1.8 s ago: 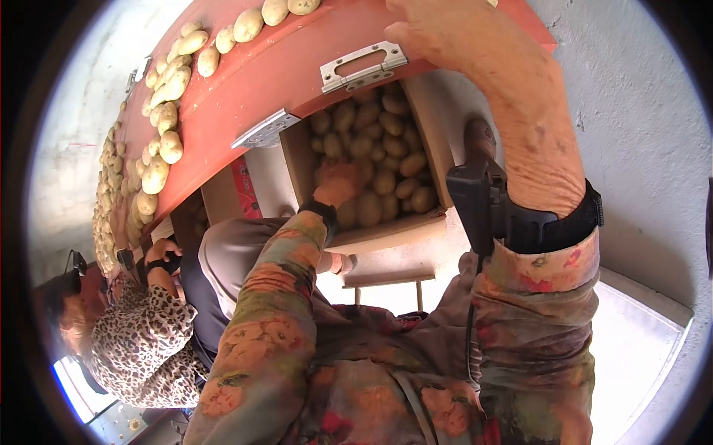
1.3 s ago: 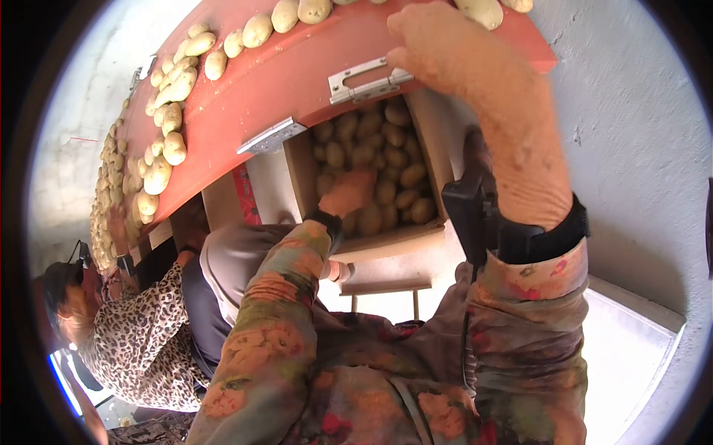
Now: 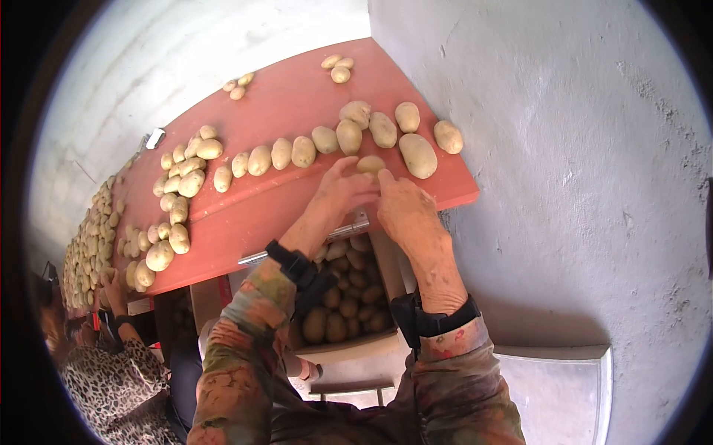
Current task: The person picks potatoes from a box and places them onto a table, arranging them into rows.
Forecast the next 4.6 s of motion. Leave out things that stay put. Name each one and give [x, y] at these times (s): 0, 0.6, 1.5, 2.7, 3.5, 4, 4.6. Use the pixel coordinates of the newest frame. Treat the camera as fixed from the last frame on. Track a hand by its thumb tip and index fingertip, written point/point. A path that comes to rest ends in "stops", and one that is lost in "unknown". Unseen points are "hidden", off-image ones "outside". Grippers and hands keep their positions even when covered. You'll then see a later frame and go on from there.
small oval potato: [370, 166] [376, 148] stops
pale oval potato: hidden hidden hidden [377, 231] [386, 168] [374, 181] hidden
left hand: [368, 174]/[364, 161] [369, 181]/[371, 167] [353, 316]/[360, 307] [378, 253]/[387, 218] [390, 193]/[395, 170] [360, 252]/[357, 236] [348, 277]/[344, 261]
right hand: [387, 198]/[389, 183] [386, 203]/[389, 185] [382, 214]/[385, 203] [401, 193]/[408, 187] [392, 196]/[394, 183] [378, 188]/[383, 168] [343, 168]/[344, 151]

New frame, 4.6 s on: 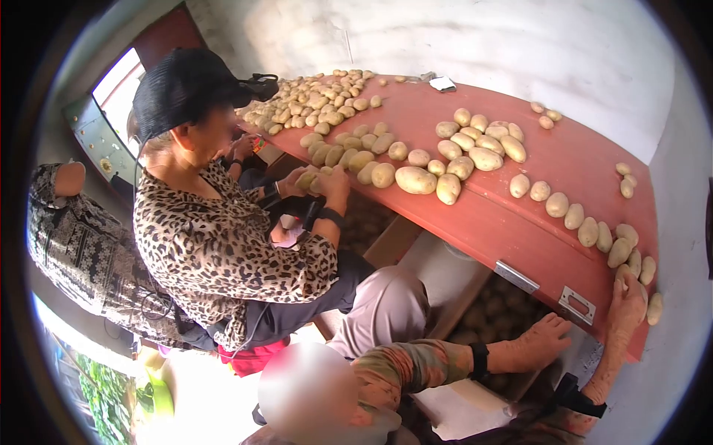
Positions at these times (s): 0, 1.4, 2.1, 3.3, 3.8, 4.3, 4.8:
left hand: [555, 353]/[566, 341] [546, 262]/[549, 261] [551, 275]/[554, 273] [523, 340]/[521, 337] [478, 344]/[479, 342] [465, 351]/[476, 333] [463, 353]/[475, 330]
right hand: [621, 283]/[629, 273] [596, 272]/[600, 261] [589, 290]/[594, 281] [598, 299]/[604, 300] [592, 292]/[597, 293] [583, 290]/[589, 290] [577, 290]/[582, 286]

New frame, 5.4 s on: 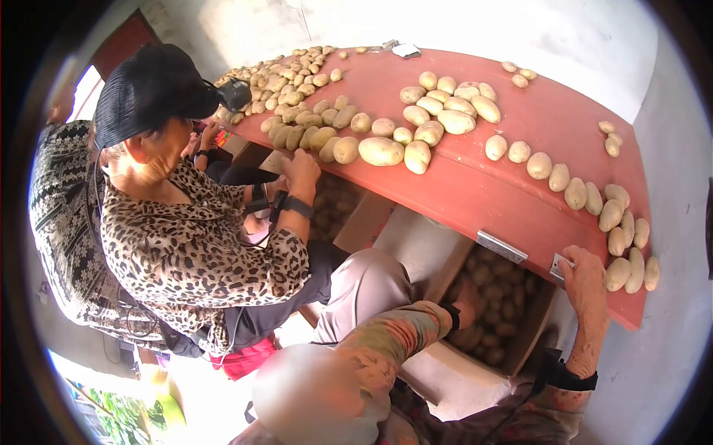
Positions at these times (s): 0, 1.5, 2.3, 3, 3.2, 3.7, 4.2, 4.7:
left hand: [459, 323]/[472, 304] [462, 330]/[466, 324] [457, 335]/[463, 326] [465, 340]/[478, 319] [462, 344]/[475, 318] [456, 313]/[444, 300] [483, 354]/[484, 346] [481, 342]/[489, 351]
right hand: [566, 263]/[570, 255] [559, 285]/[566, 277] [562, 286]/[568, 277] [552, 279]/[556, 269] [551, 276]/[555, 266] [553, 268]/[556, 259] [565, 272]/[570, 267] [559, 278]/[565, 273]

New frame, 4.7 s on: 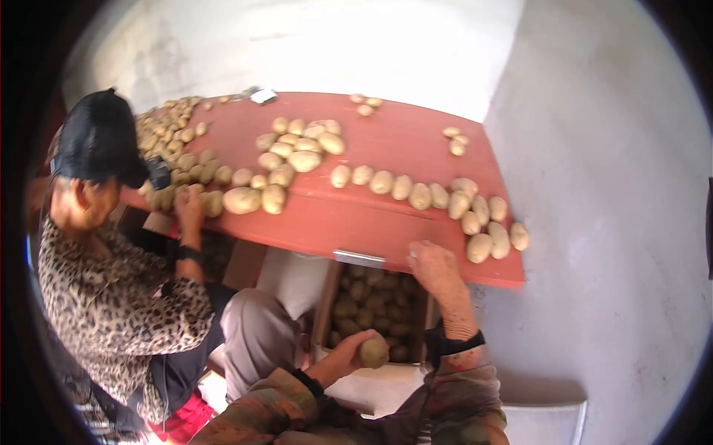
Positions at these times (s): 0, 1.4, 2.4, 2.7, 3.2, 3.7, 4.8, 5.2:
large oblong potato: [373, 353] [442, 233] [452, 225] [460, 235] [453, 233] stops
left hand: [371, 332]/[383, 338] [364, 220]/[370, 218] [396, 246]/[400, 251] [397, 312]/[395, 314] [352, 326]/[355, 320] [347, 325]/[346, 315] [352, 336]/[356, 333] [363, 340]/[369, 334]
right hand: [412, 258]/[416, 253] [434, 248]/[441, 226] [432, 241]/[440, 216] [420, 238]/[424, 217] [418, 238]/[418, 225] [417, 242]/[417, 234] [390, 248]/[392, 246] [390, 248]/[389, 244]

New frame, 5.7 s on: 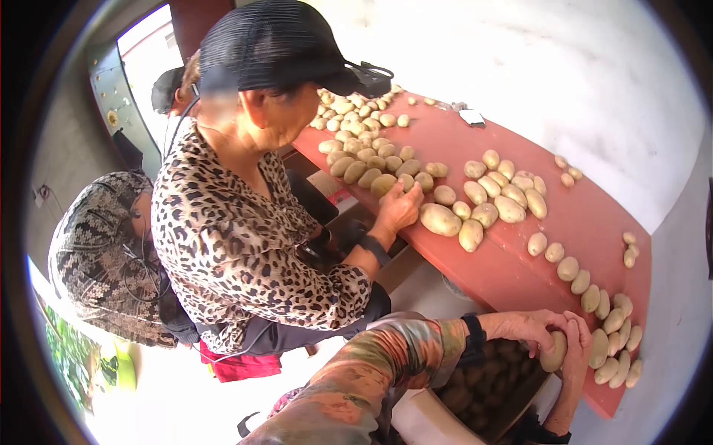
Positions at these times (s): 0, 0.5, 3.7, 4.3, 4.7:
yellow-brown oval potato: [554, 350] [557, 308] hidden hidden hidden
left hand: [551, 351]/[568, 340] [558, 295]/[564, 294] unknown
right hand: [572, 324]/[567, 315] [587, 321]/[578, 311] unknown

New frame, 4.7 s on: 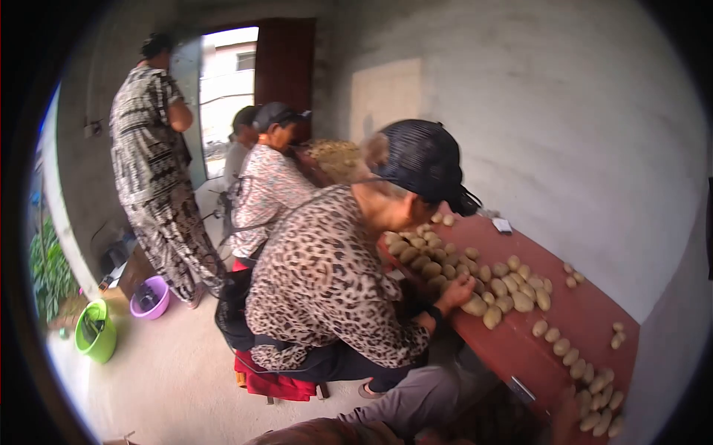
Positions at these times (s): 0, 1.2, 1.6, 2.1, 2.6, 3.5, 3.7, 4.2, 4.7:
large plump potato: hidden hidden hidden hidden hidden hidden hidden [505, 443] [563, 382]
left hand: outside [560, 362]/[562, 364] [546, 396]/[546, 399] [519, 422]/[516, 424] [519, 433]/[519, 430] outside outside outside/[512, 441] [569, 377]/[566, 370]
right hand: [566, 392]/[572, 391] [570, 396]/[581, 382] [569, 390]/[583, 373] [555, 388]/[561, 379] [567, 395]/[568, 394] [557, 401]/[560, 403] [555, 400]/[556, 401] [552, 406]/[556, 406] [552, 408]/[555, 406]

